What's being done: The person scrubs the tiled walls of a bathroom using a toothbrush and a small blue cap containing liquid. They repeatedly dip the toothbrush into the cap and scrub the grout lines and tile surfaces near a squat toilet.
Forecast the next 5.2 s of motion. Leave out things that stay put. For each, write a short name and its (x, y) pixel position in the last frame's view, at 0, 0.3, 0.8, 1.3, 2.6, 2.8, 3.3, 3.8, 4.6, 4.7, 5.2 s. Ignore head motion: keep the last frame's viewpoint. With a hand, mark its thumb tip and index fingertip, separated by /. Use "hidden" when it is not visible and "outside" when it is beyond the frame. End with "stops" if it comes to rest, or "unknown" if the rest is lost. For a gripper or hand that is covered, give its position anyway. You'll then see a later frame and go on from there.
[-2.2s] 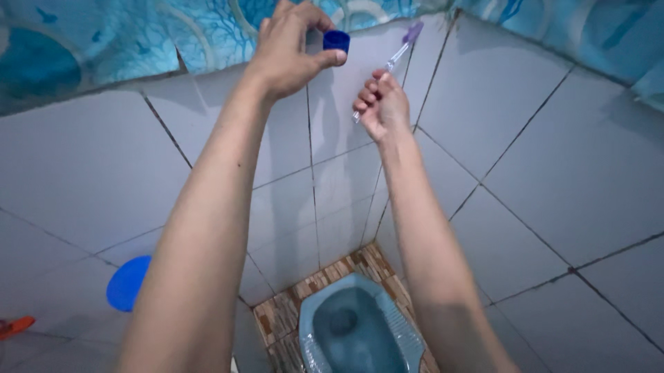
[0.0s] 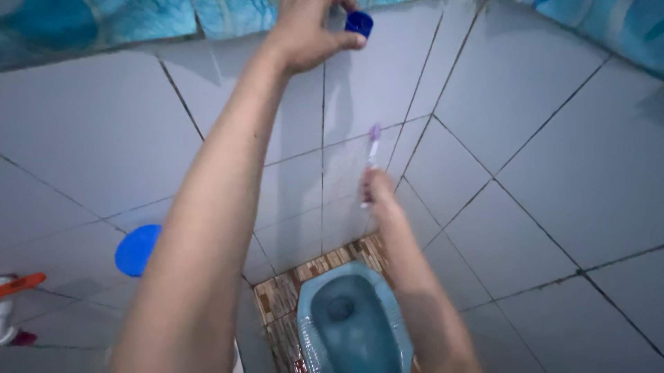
small blue bottle cap: (359, 25) (356, 43) (352, 40) (354, 35) (364, 33) (364, 37) (360, 34) (355, 31) (356, 36) stops
purple and white toothbrush: (371, 163) (439, 50) (398, 11) (465, 54) (387, 151) (397, 99) (430, 68) (442, 53) (425, 138) (430, 99) (413, 112)
left hand: (361, 46)/(349, 13) (357, 63)/(347, 32) (355, 62)/(346, 32) (361, 53)/(344, 31) (367, 56)/(353, 31) (368, 56)/(354, 30) (366, 56)/(352, 30) (362, 57)/(347, 29) (360, 56)/(346, 31) (362, 57)/(347, 33) (365, 52)/(349, 31)
right hand: (373, 162)/(365, 167) (456, 52)/(465, 52) outside (474, 59)/(475, 60) (379, 145)/(380, 146) (391, 121)/(391, 125) (423, 86)/(422, 93) (435, 69)/(433, 79) (424, 136)/(424, 142) (425, 113)/(425, 120) (407, 125)/(406, 130)

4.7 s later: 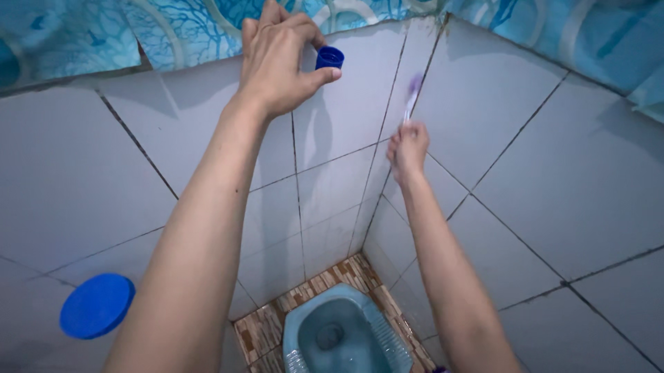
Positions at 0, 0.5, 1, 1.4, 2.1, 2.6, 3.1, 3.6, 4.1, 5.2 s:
small blue bottle cap: (330, 59) (334, 60) (333, 57) (331, 75) (400, 151) (377, 140) (376, 154) (377, 160) (375, 159) (375, 175)
purple and white toothbrush: (407, 117) (391, 130) (381, 125) (410, 175) (451, 142) (477, 63) (483, 38) (484, 16) (463, 89) (423, 122)
left hand: (336, 81)/(320, 57) (340, 76)/(322, 55) (338, 75)/(318, 50) (341, 93)/(323, 69) (404, 168)/(394, 152) (385, 151)/(371, 139) (384, 159)/(371, 148) (384, 166)/(371, 155) (383, 169)/(371, 159) (382, 186)/(371, 175)
right hand: (403, 131)/(403, 138) (386, 143)/(385, 148) (378, 140)/(370, 148) (412, 183)/(412, 189) (478, 138)/(475, 127) (489, 76)/(485, 79) (507, 52)/(500, 47) (512, 23)/(509, 22) (477, 91)/(471, 88) (434, 109)/(440, 115)

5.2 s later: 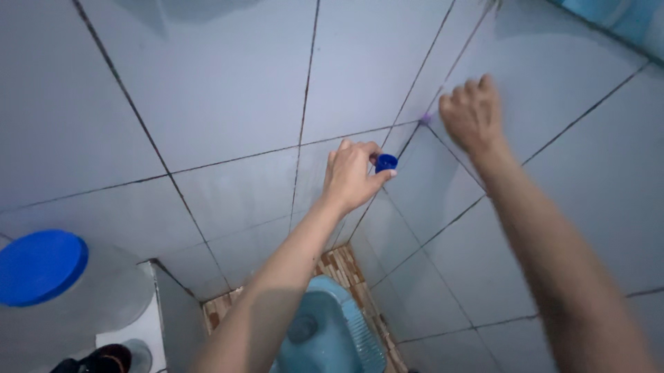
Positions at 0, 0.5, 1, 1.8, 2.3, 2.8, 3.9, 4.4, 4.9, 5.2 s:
small blue bottle cap: (386, 164) (389, 160) (366, 163) (354, 155) (362, 154) (362, 156) (414, 159) (430, 164) (472, 173) (498, 146)
purple and white toothbrush: (444, 111) (533, 47) (434, 111) (462, 60) (440, 78) (475, 112) (539, 69) (548, 156) (551, 181) (602, 131)
left hand: (392, 177)/(381, 164) (396, 171)/(384, 157) (376, 174)/(360, 159) (365, 167)/(348, 154) (370, 166)/(354, 153) (371, 168)/(357, 155) (419, 172)/(404, 154) (436, 179)/(427, 159) (481, 189)/(469, 171) (506, 160)/(487, 146)
right hand: (458, 98)/(464, 105) (542, 55)/(553, 67) (430, 113)/(420, 123) (460, 61)/(442, 82) (436, 91)/(418, 103) (483, 114)/(478, 113) (554, 76)/(541, 57) (566, 169)/(564, 163) (580, 183)/(580, 173) (607, 155)/(598, 134)

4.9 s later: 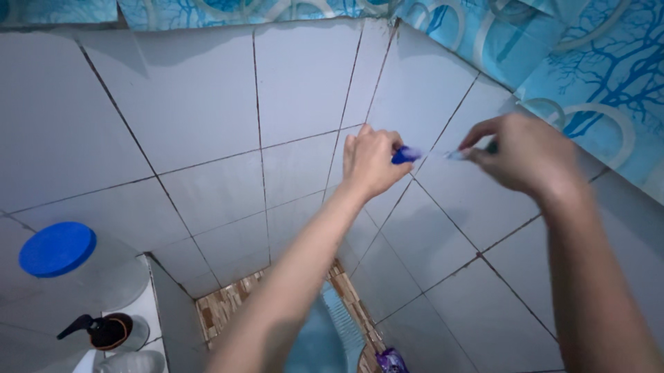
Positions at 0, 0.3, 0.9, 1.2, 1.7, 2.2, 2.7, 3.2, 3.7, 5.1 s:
small blue bottle cap: (403, 155) (420, 134) (404, 137) (399, 142) (384, 139) (375, 139) (369, 142) (359, 150) (355, 167) (385, 180)
purple and white toothbrush: (454, 155) (486, 117) (507, 105) (495, 98) (463, 112) (452, 112) (454, 69) (423, 109) (418, 139) (436, 190)
left hand: (410, 168)/(400, 155) (427, 145)/(413, 135) (412, 146)/(399, 135) (407, 151)/(395, 138) (392, 151)/(379, 138) (383, 150)/(372, 138) (376, 154)/(365, 141) (366, 158)/(355, 143) (362, 178)/(352, 165) (390, 192)/(380, 176)
right hand: (472, 154)/(474, 148) (491, 134)/(485, 120) (503, 132)/(494, 124) (492, 126)/(482, 116) (480, 119)/(469, 108) (469, 119)/(460, 108) (457, 103)/(446, 84) (430, 121)/(424, 111) (429, 148)/(419, 134) (457, 201)/(442, 177)

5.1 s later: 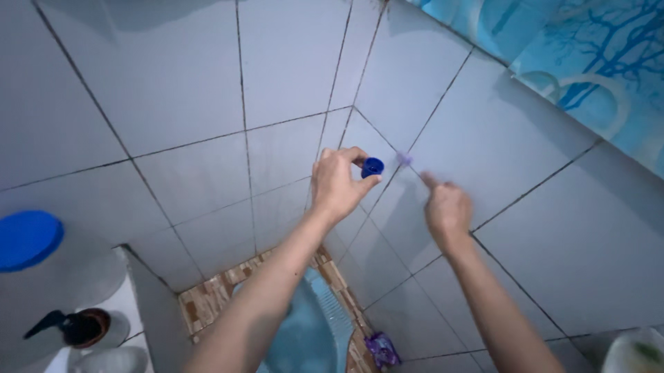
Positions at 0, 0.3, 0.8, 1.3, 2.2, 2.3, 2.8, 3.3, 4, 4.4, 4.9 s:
small blue bottle cap: (372, 168) (379, 184) (418, 208) (436, 200) (386, 199) (385, 199) (392, 198) (388, 204) (368, 218) (372, 224) (393, 240)
purple and white toothbrush: (424, 177) (433, 188) (500, 242) (533, 197) (487, 139) (514, 103) (526, 125) (436, 184) (441, 167) (478, 163) (475, 214)
left hand: (377, 180)/(367, 164) (385, 194)/(375, 177) (422, 224)/(415, 205) (443, 214)/(432, 196) (393, 211)/(380, 194) (393, 210)/(380, 194) (400, 209)/(387, 192) (396, 216)/(382, 200) (376, 229)/(362, 212) (380, 234)/(365, 216) (400, 252)/(384, 232)
right hand: (446, 187)/(430, 164) (449, 193)/(437, 179) (524, 262)/(511, 237) (555, 216)/(535, 195) (497, 165)/(482, 141) (516, 150)/(500, 125) (533, 159)/(523, 136) (459, 183)/(442, 163) (448, 187)/(439, 173) (480, 197)/(470, 177) (498, 223)/(482, 201)

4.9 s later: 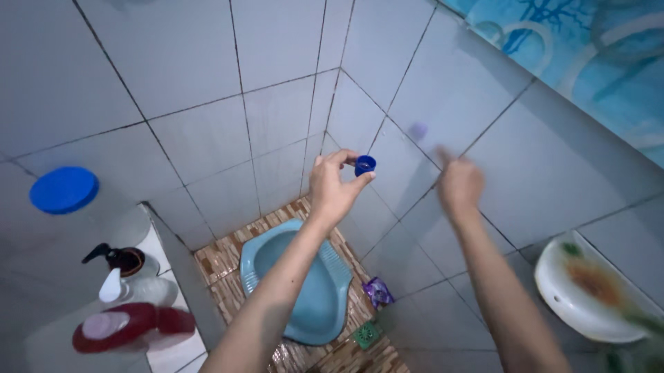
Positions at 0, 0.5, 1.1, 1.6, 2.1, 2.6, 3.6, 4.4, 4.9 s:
small blue bottle cap: (365, 166) (369, 202) (405, 268) (428, 246) (433, 167) (425, 180) (394, 193) (390, 191) (404, 194)
purple and white toothbrush: (439, 151) (448, 180) (484, 299) (480, 266) (514, 158) (481, 197) (454, 185) (510, 133) (535, 116)
left hand: (371, 175)/(358, 160) (376, 217)/(362, 197) (410, 279)/(405, 256) (427, 261)/(431, 239) (438, 180)/(430, 158) (429, 190)/(420, 170) (399, 204)/(390, 183) (397, 202)/(388, 181) (412, 206)/(402, 185)
right hand: (457, 157)/(445, 139) (454, 190)/(448, 177) (508, 311)/(496, 291) (496, 271)/(490, 260) (522, 180)/(513, 165) (503, 205)/(488, 185) (472, 202)/(459, 183) (512, 161)/(505, 143) (528, 161)/(519, 138)

